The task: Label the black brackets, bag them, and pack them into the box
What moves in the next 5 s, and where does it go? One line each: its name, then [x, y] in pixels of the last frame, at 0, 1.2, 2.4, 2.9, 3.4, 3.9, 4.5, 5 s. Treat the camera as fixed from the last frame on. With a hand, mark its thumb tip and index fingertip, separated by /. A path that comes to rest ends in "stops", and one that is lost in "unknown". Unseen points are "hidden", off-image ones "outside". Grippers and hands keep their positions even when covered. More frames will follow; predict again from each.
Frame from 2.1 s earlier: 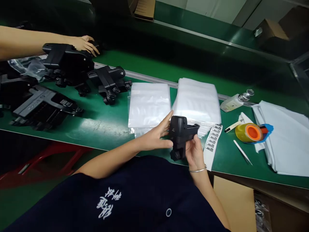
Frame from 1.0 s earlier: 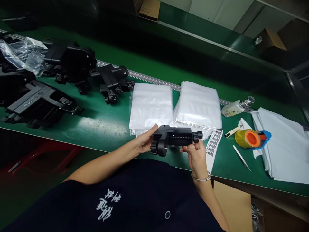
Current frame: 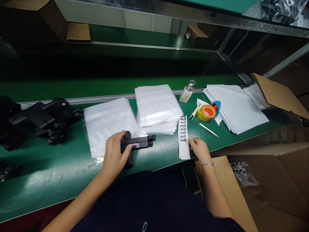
barcode label sheet: [183, 137] [184, 142] [174, 136] stops
small barcode sticker: hidden [184, 142] [140, 146] [139, 147] [140, 147] [139, 147] [139, 146] hidden
left hand: [134, 144]/[131, 132] [184, 144]/[183, 135] [131, 146]/[136, 136] [132, 147]/[137, 137] [132, 147]/[137, 137] [132, 147]/[137, 137] [133, 155]/[139, 151] [142, 152]/[145, 150]
right hand: [189, 138]/[190, 145] [187, 142]/[187, 145] [146, 143]/[148, 147] [143, 142]/[145, 146] [143, 141]/[145, 146] [142, 141]/[144, 146] [146, 142]/[145, 141] [149, 146]/[144, 135]

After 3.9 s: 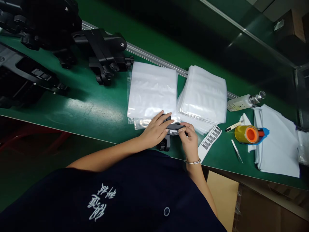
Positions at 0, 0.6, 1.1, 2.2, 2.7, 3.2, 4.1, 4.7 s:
black bracket: [169, 130] [170, 130] [177, 133] [173, 132] [191, 147] [185, 145] [175, 141] [181, 131]
small barcode sticker: [174, 132] [174, 132] hidden hidden hidden hidden [177, 140] [182, 130]
clear plastic bag: hidden hidden hidden [153, 98] [152, 95] [152, 94] [146, 115] [163, 110]
left hand: [167, 129]/[174, 122] [167, 138]/[172, 136] [178, 141]/[177, 138] [142, 113]/[145, 114] [145, 107]/[146, 108] [148, 107]/[145, 108] [160, 134]/[162, 135] [164, 133]/[172, 128]
right hand: [180, 129]/[179, 135] [182, 132]/[181, 130] [182, 137]/[183, 124] [187, 139]/[181, 129] [197, 153]/[196, 139] unknown

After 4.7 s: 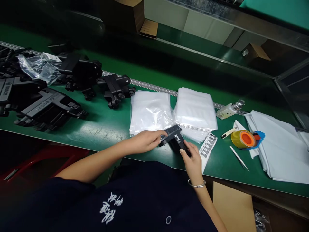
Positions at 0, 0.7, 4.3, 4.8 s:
black bracket: [176, 139] [166, 126] hidden hidden
black bracket: [49, 105] [49, 105] outside [165, 139]
clear plastic bag: [157, 121] [147, 121] hidden hidden
left hand: [159, 141]/[166, 136] [170, 139]/[179, 137] [6, 87]/[13, 93] [163, 147]/[167, 136]
right hand: [182, 149]/[184, 141] [169, 142]/[169, 135] unknown

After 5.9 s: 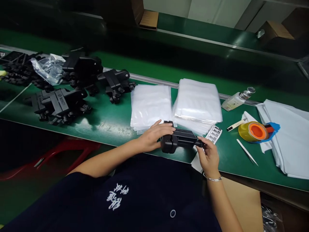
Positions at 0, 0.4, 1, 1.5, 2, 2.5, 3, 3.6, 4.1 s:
black bracket: [180, 139] [175, 139] [169, 135] [157, 136] [155, 133] [159, 136] [189, 156] [168, 147] [173, 147]
metal tweezers: [247, 152] [247, 152] [247, 152] [247, 152] [260, 150] [242, 145] [211, 136] [200, 137] [196, 132]
small white wiping cloth: [248, 117] [248, 117] [248, 117] [248, 117] [248, 117] [227, 124] [195, 136] [174, 131] [176, 126]
left hand: [166, 141]/[173, 134] [161, 139]/[167, 132] [152, 140]/[158, 140] [148, 138]/[149, 123] [151, 127]/[148, 121] [158, 131]/[156, 122] [182, 151]/[190, 133] [157, 134]/[164, 130] [162, 140]/[167, 132]
right hand: [197, 147]/[200, 140] [195, 146]/[197, 141] [192, 144]/[193, 138] [198, 144]/[198, 135] [257, 151]/[255, 150] [303, 154]/[300, 153] [204, 140]/[202, 145] [201, 136]/[198, 136] [197, 133]/[192, 133]

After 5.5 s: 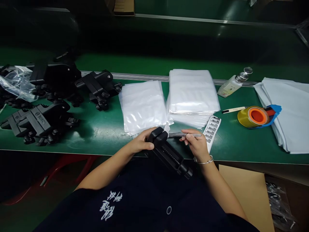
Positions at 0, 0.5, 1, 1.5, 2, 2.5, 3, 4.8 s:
black bracket: [168, 151] [158, 132] [159, 135] [159, 133] [161, 133] [160, 131] [162, 134] [168, 131]
metal tweezers: [184, 135] [201, 139] [181, 147] [183, 146] [191, 135] [262, 132] [219, 134] [267, 150]
small white wiping cloth: [168, 126] [181, 127] [178, 128] [178, 127] [181, 127] [272, 118] stops
left hand: [155, 147]/[164, 134] [157, 140]/[151, 125] [163, 143]/[156, 129] [162, 141]/[155, 127] [159, 140]/[154, 125] [157, 135]/[151, 122] [154, 137]/[152, 122] [159, 136]/[154, 119]
right hand: [186, 134]/[181, 131] [201, 137]/[201, 135] [179, 152]/[171, 145] [181, 146]/[174, 139] [197, 132]/[193, 129] [265, 130]/[273, 129] [222, 135]/[218, 130] [231, 129]/[224, 127]

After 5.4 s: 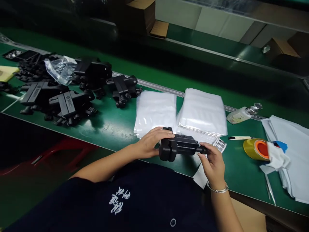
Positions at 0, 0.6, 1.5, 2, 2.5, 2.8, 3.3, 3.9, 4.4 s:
black bracket: [180, 145] [166, 147] [170, 139] [170, 138] [166, 129] [177, 142] [179, 143] [173, 142] [166, 144]
left hand: [167, 153]/[172, 139] [158, 155]/[161, 136] [160, 129]/[162, 126] [158, 121]/[163, 127] [153, 115]/[160, 121] [170, 146]/[172, 119] [164, 154]/[174, 127] [158, 129]/[165, 138] [166, 132]/[168, 140]
right hand: [198, 154]/[202, 145] [185, 143]/[182, 145] [187, 144]/[185, 146] [192, 144]/[186, 145] [176, 152]/[176, 140] [190, 138]/[181, 137] [189, 150]/[185, 140] [189, 146]/[187, 144] [170, 158]/[177, 146]

